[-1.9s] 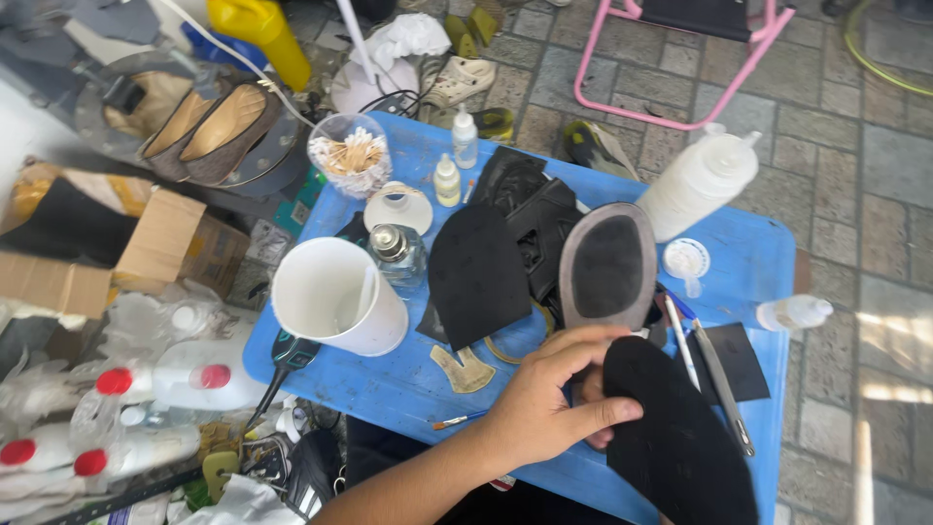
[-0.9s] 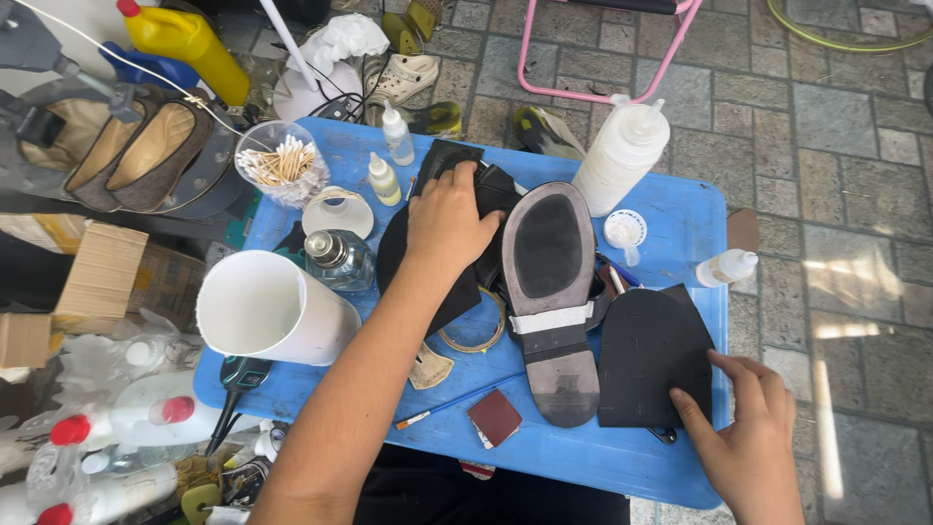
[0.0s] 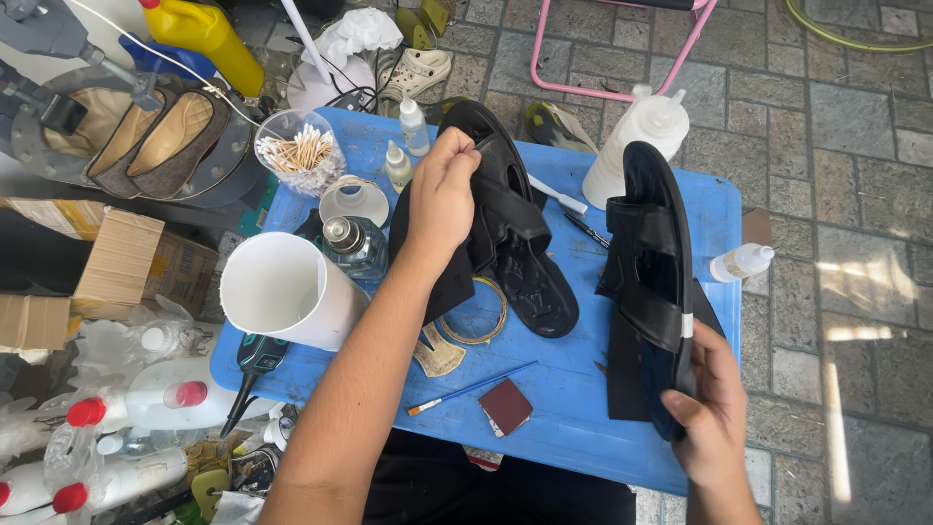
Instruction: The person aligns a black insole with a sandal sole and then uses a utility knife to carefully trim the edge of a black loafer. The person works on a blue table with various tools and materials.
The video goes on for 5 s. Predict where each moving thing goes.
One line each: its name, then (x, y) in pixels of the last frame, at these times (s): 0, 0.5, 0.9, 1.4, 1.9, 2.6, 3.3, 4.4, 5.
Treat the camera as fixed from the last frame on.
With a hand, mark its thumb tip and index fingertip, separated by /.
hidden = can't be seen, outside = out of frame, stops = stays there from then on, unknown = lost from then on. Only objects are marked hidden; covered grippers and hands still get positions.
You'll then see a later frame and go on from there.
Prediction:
black rubber half-sole piece: (633, 372) (633, 372) (633, 372) (650, 348) (687, 345) (573, 272) (555, 269) stops
black sandal with white tape on its sole: (656, 289) (595, 291) (535, 256) (496, 184) stops
black sandal with yellow tape on its sole: (510, 226) (468, 239) (466, 291) (487, 321) (508, 314) (535, 332) stops
left hand: (471, 154)/(467, 166) (406, 171)/(433, 176) (398, 228)/(417, 246) (420, 223)/(472, 220) (456, 243)/(508, 223) (499, 261)/(500, 243) (509, 316)/(491, 293) (521, 317)/(511, 294) (522, 320)/(511, 297)
right hand: (663, 403)/(676, 321) (608, 384)/(621, 309) (538, 336)/(545, 282) (648, 359)/(699, 324) (736, 353)/(744, 336) (600, 290)/(627, 260) (565, 326)/(620, 244) (563, 326)/(574, 284) (558, 327)/(572, 284)

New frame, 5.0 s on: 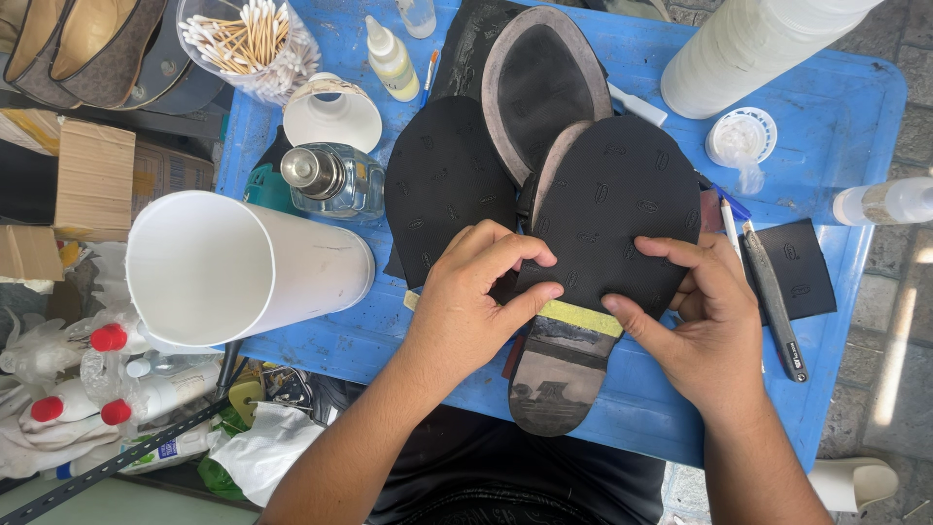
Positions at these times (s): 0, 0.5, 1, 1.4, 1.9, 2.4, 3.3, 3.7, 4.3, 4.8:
black rubber half-sole piece: (612, 216) (611, 212) (610, 218) (599, 211) (593, 217) (596, 218) stops
left hand: (560, 294)/(549, 262) (570, 296)/(547, 257) (575, 306)/(541, 227) (546, 284)/(526, 229) (543, 286)/(530, 237) (548, 282)/(534, 242) (550, 278)/(540, 240) (549, 260)/(529, 222) (548, 261)/(529, 227) (542, 259)/(537, 241)
right hand: (607, 301)/(636, 245) (598, 300)/(635, 240) (594, 308)/(637, 246) (602, 297)/(639, 237) (628, 300)/(647, 240) (633, 300)/(655, 231) (616, 305)/(640, 237) stops

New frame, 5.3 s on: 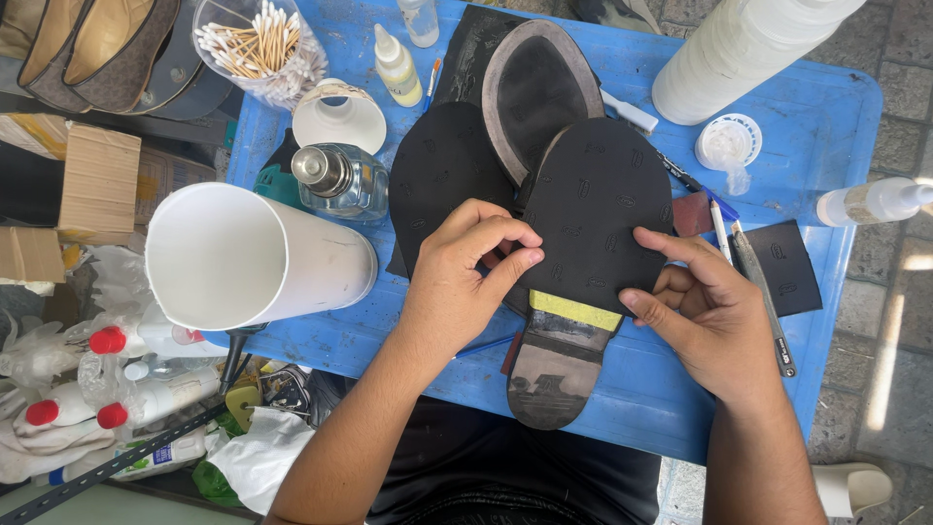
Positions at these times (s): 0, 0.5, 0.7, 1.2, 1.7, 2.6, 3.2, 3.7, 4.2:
black rubber half-sole piece: (595, 216) (592, 214) (591, 215) (590, 216) (709, 314) (613, 260) (635, 220) (597, 159) (635, 304)
black sandal with yellow tape on its sole: (573, 305) (573, 305) (573, 305) (574, 305) (672, 301) (678, 332) (668, 315) (620, 292) (603, 275)
left hand: (541, 255)/(539, 243) (541, 255)/(535, 241) (557, 273)/(532, 241) (558, 278)/(533, 236) (657, 369)/(638, 368) (600, 291)/(596, 268) (584, 289)/(605, 273) (584, 331)/(551, 212) (555, 294)/(533, 214)
right hand: (628, 301)/(637, 233) (622, 300)/(636, 235) (621, 301)/(635, 235) (619, 299)/(636, 237) (655, 333)/(677, 265) (746, 353)/(724, 290) (726, 320)/(733, 270) (679, 271)/(674, 212) (726, 247)/(679, 204)

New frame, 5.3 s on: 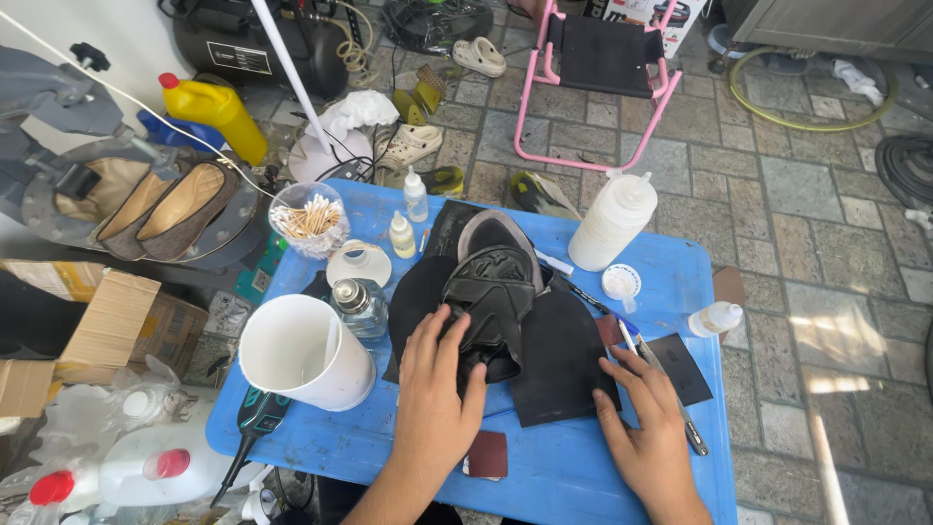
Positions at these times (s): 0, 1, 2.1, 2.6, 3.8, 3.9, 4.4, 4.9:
black rubber half-sole piece: (558, 360) (547, 334) (492, 276) stops
black sandal with yellow tape on its sole: (484, 328) (473, 318) (475, 357) (467, 343) stops
black suede loafer with metal buckle: hidden hidden hidden (792, 139) (814, 434) (709, 460) (563, 498) (561, 496)
left hand: (479, 366)/(463, 317) (489, 374)/(471, 315) (473, 357)/(467, 330) (487, 387)/(490, 369) (589, 484)/(595, 438) (611, 502)/(601, 425) (532, 445)/(548, 415) (535, 425)/(547, 398)
right hand: (597, 394)/(605, 360) (599, 378)/(595, 352) outside outside outside/(840, 507) outside/(737, 524) outside (642, 411)/(626, 378)

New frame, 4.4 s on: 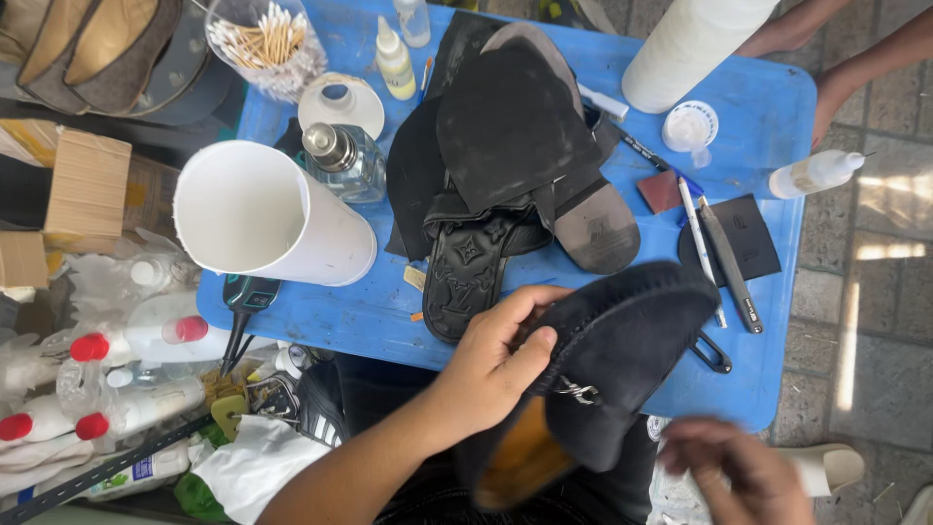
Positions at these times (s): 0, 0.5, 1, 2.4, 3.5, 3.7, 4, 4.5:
black suede loafer with metal buckle: (583, 379) (580, 376) (572, 363) (576, 337) (587, 390) (566, 390) (560, 388) (556, 387)
left hand: (555, 335)/(575, 301) (559, 312)/(575, 281) (587, 321)/(579, 266) (602, 323)/(573, 235) (612, 398)/(620, 371) (617, 397)/(625, 373) (613, 390)/(623, 371) (613, 390)/(622, 368)
right hand: (701, 439)/(699, 415) (692, 298)/(676, 259) (674, 273)/(660, 240) (630, 344)/(679, 248) (694, 365)/(723, 337) (649, 367)/(653, 334) (633, 370)/(641, 346) (627, 378)/(649, 366)

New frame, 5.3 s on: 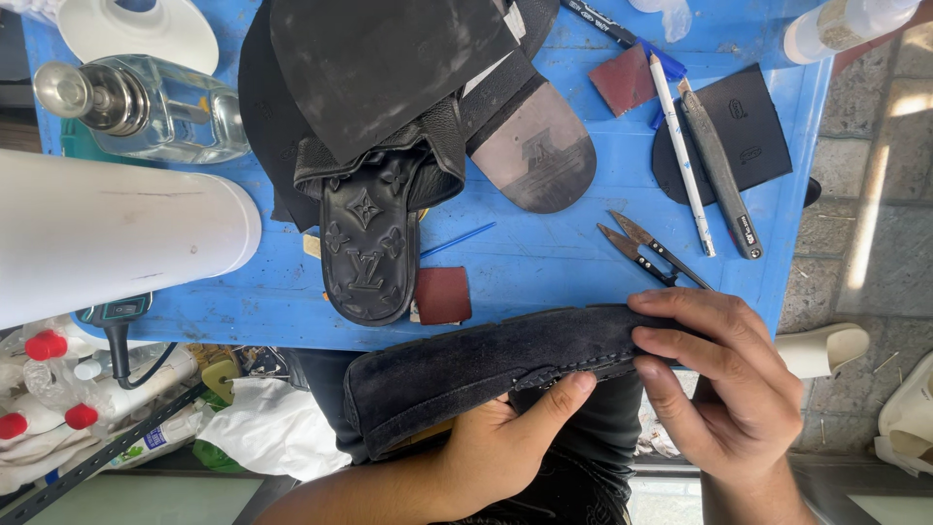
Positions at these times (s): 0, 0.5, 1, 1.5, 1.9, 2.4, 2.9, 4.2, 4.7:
black rubber half-sole piece: (382, 61) (382, 61) (382, 61) (382, 61) (382, 61) (382, 61) (382, 61) outside outside
black sandal with white tape on its sole: (513, 117) (513, 117) (513, 117) (513, 117) (513, 117) (513, 117) (513, 117) (513, 117) (453, 22)
black suede loafer with metal buckle: (518, 372) (523, 372) (538, 327) (553, 321) (541, 336) (539, 332) (540, 334) (595, 302) (578, 350)
left hand: (585, 381)/(599, 353) (585, 383)/(599, 354) (572, 391)/(565, 363) outside/(542, 448) (582, 387)/(487, 306) (554, 347)/(489, 307) (566, 351)/(501, 301) outside (111, 5)/outside
right hand: (631, 355)/(649, 332) (610, 374)/(635, 334) (691, 326)/(759, 280) (634, 336)/(653, 249) (610, 339)/(616, 278) (599, 333)/(616, 282) (613, 323)/(618, 293) (697, 256)/(732, 203) (429, 186)/(446, 86)

